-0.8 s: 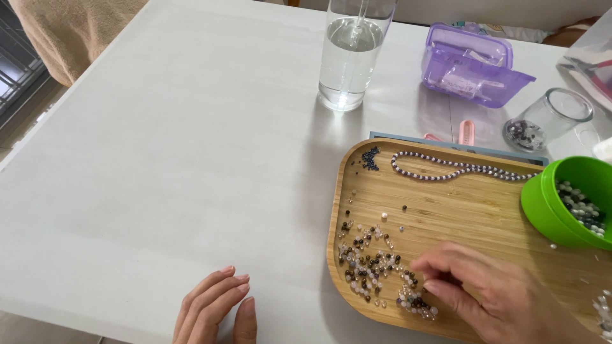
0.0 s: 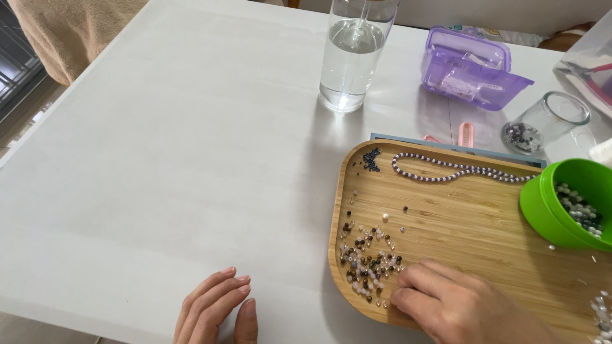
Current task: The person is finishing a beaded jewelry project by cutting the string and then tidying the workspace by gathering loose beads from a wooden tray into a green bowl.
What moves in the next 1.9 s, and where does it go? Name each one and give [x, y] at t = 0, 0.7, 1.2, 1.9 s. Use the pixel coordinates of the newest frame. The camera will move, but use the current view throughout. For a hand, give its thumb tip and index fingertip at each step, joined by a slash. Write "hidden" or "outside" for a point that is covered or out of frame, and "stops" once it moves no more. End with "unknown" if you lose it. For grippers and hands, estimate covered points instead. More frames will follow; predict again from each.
small cluster of brown and white beads: [407, 294] [417, 302] [417, 302] hidden
left hand: [247, 294]/[249, 289] [245, 294]/[247, 288] [244, 295]/[245, 289] [433, 308]/[443, 301]
right hand: [404, 301]/[400, 306] [441, 289]/[429, 281] [447, 303]/[437, 284] outside

